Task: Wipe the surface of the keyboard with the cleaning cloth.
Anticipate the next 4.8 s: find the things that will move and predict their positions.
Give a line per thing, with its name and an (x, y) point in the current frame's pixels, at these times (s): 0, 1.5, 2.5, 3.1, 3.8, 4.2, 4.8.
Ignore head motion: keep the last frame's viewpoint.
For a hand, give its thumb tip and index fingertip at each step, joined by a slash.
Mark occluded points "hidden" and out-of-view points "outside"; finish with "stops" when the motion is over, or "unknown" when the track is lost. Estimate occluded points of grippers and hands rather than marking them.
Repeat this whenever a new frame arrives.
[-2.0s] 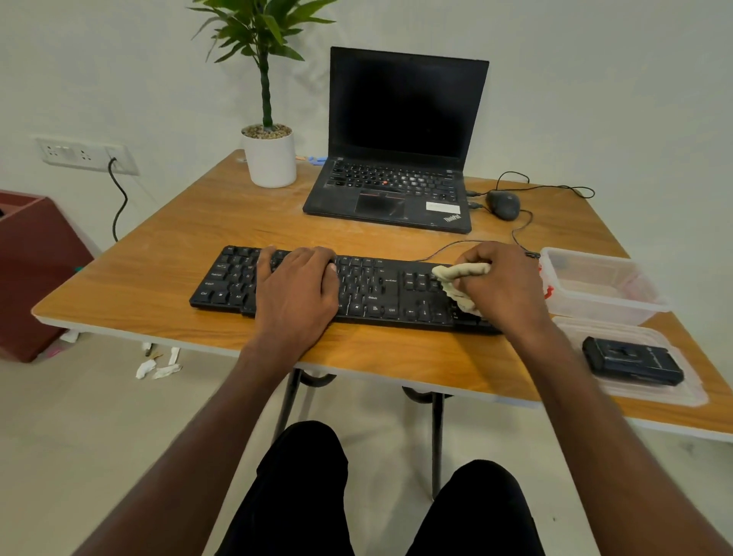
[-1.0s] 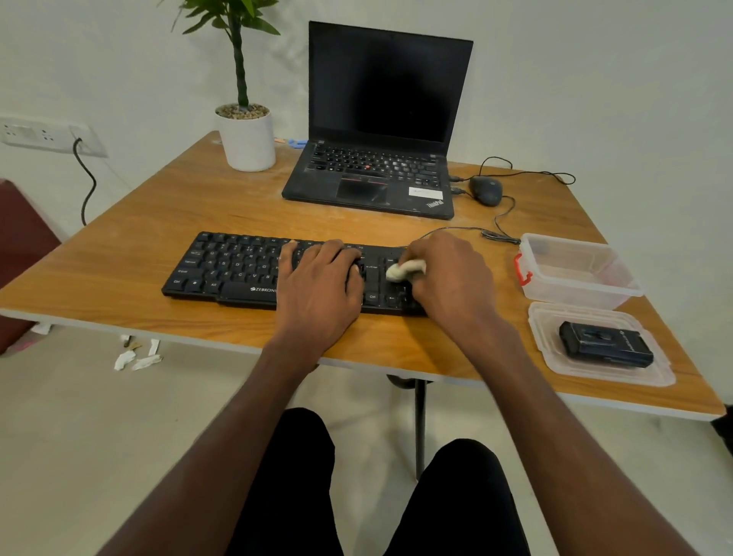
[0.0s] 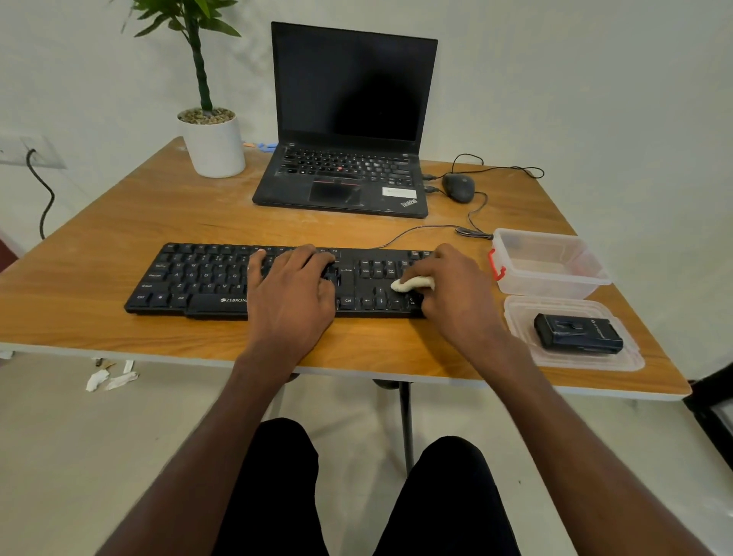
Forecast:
pale beige cleaning cloth: (412, 283) (411, 266) (458, 277) (409, 279) (397, 272) (395, 277) (312, 286)
left hand: (319, 276)/(324, 254) (316, 275)/(322, 254) (314, 276)/(321, 255) (316, 275)/(321, 255) (316, 275)/(322, 256) (319, 276)/(324, 253) (151, 266)/(147, 240)
right hand: (427, 288)/(410, 268) (418, 275)/(403, 257) (464, 283)/(453, 276) (411, 290)/(395, 269) (406, 279)/(393, 261) (394, 283)/(387, 263) (302, 278)/(307, 263)

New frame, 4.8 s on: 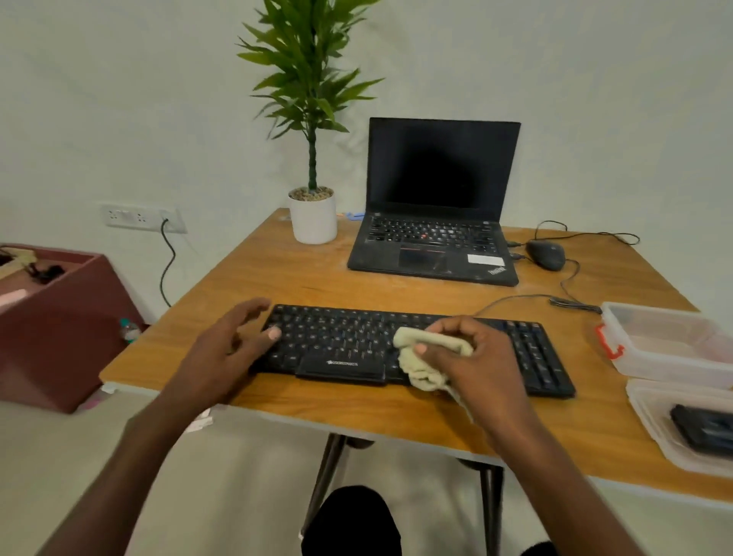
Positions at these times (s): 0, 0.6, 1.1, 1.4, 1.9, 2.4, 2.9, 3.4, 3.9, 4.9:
pale beige cleaning cloth: (424, 358) (268, 343) (253, 348) (270, 338) (280, 340) (285, 345) (301, 351) (295, 325) (311, 343) (324, 341)
left hand: (278, 329)/(271, 304) (283, 379)/(280, 301) (282, 382)/(280, 308) (281, 382)/(274, 298) (280, 382)/(275, 299) (280, 382)/(276, 300) (280, 381)/(275, 299) (278, 384)/(276, 301) (288, 380)/(282, 298) (298, 384)/(290, 298)
right hand: (413, 348)/(420, 335) (261, 339)/(249, 331) (248, 356)/(231, 354) (265, 342)/(254, 335) (290, 341)/(272, 341) (284, 354)/(274, 334) (306, 347)/(289, 349) (302, 336)/(282, 331) (322, 347)/(302, 340) (329, 342)/(316, 333)

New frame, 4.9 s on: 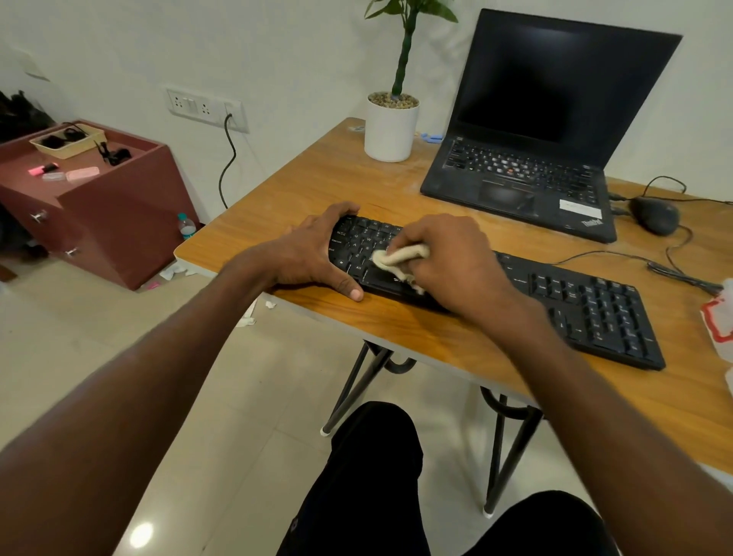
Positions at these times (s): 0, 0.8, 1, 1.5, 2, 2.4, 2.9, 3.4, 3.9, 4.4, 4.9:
pale beige cleaning cloth: (397, 259) (450, 292) (435, 300) (475, 290) (468, 281) (499, 279) (544, 299) (542, 318) (590, 331) (572, 325) (571, 318)
left hand: (365, 297)/(362, 211) (363, 299)/(363, 214) (362, 299)/(363, 214) (362, 299)/(363, 214) (457, 286)/(437, 233) (433, 261)/(441, 247) (431, 259)/(439, 248) (448, 281)/(464, 267) (448, 283)/(465, 267) (518, 301)/(524, 287) (542, 322)/(524, 289)
right hand: (403, 262)/(390, 250) (458, 293)/(436, 285) (439, 309)/(419, 302) (495, 294)/(469, 283) (465, 284)/(450, 271) (503, 283)/(492, 267) (539, 306)/(529, 284) (547, 325)/(535, 307) (593, 333)/(581, 314) (587, 329)/(569, 307) (575, 325)/(566, 302)

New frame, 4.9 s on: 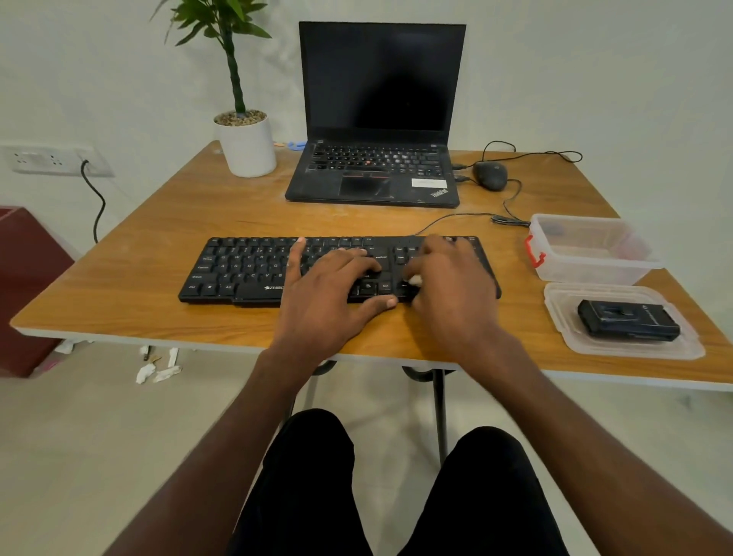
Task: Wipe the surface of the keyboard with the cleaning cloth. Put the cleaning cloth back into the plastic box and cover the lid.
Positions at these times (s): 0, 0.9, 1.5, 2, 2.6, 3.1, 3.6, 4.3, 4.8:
pale beige cleaning cloth: (415, 280) (469, 284) (465, 265) (475, 278) (477, 271) (475, 273) (412, 291) (433, 282) (444, 266)
left hand: (389, 290)/(375, 266) (386, 293)/(373, 265) (382, 292)/(369, 263) (381, 293)/(368, 263) (382, 292)/(369, 263) (382, 292)/(371, 265) (379, 286)/(371, 264) (424, 256)/(422, 237) (426, 267)/(424, 238)
right hand: (418, 285)/(408, 267) (486, 298)/(471, 273) (478, 271)/(467, 242) (484, 294)/(476, 270) (485, 283)/(478, 262) (490, 285)/(476, 258) (420, 282)/(415, 258) (449, 259)/(453, 240) (468, 269)/(479, 237)

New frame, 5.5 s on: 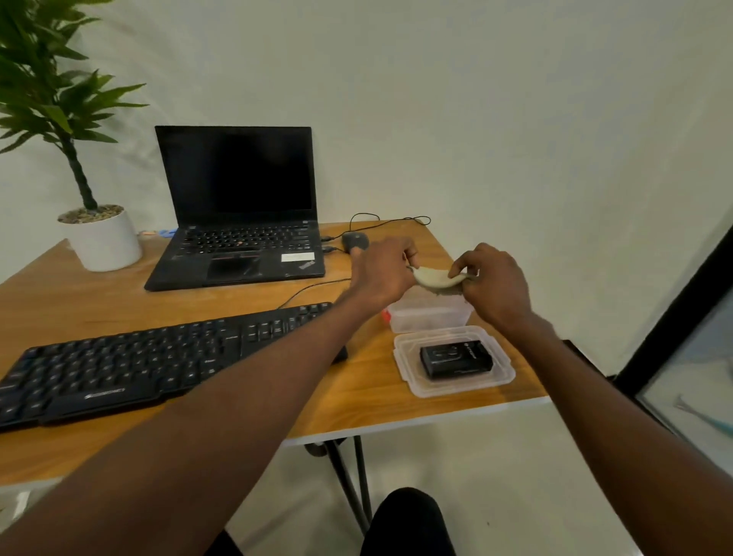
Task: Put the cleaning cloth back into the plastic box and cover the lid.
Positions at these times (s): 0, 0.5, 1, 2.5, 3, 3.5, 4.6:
pale beige cleaning cloth: (436, 277) (423, 295) (419, 295) (423, 300) hidden hidden hidden
small black rectangular device: (456, 359) (456, 359) (456, 359) (455, 358) (428, 274) (410, 294) (415, 296)
clear plastic lid: (454, 361) (454, 361) (454, 361) (454, 361) (454, 361) (454, 361) (444, 325)
left hand: (408, 275)/(418, 267) (400, 291)/(409, 292) (401, 292)/(407, 287) (437, 363)/(420, 352) (401, 272)/(404, 269) (400, 294)/(382, 284) (382, 331)/(385, 324)
right hand: (465, 288)/(451, 280) (451, 293)/(438, 295) (441, 294)/(428, 288) (473, 344)/(476, 334) (450, 296)/(445, 259) (432, 292)/(434, 282) (499, 310)/(504, 300)

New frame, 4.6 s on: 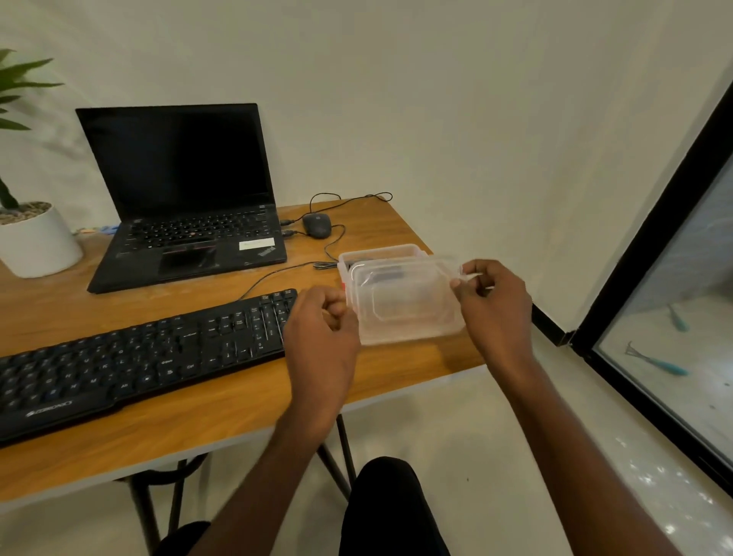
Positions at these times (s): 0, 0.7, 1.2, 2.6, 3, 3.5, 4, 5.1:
clear plastic lid: (407, 299) (384, 261) (392, 267) (385, 270) stops
left hand: (345, 311)/(347, 304) (346, 280)/(343, 266) (363, 288)/(343, 268) (363, 274)/(342, 280) (356, 273)/(328, 263) (360, 277)/(332, 260) (364, 280)/(350, 262) (373, 276)/(341, 271)
right hand: (459, 280)/(463, 269) (437, 265)/(434, 252) (439, 270)/(437, 253) (395, 291)/(388, 271) (395, 294)/(390, 272) (398, 291)/(390, 269) (444, 256)/(433, 259) (419, 264)/(433, 255)

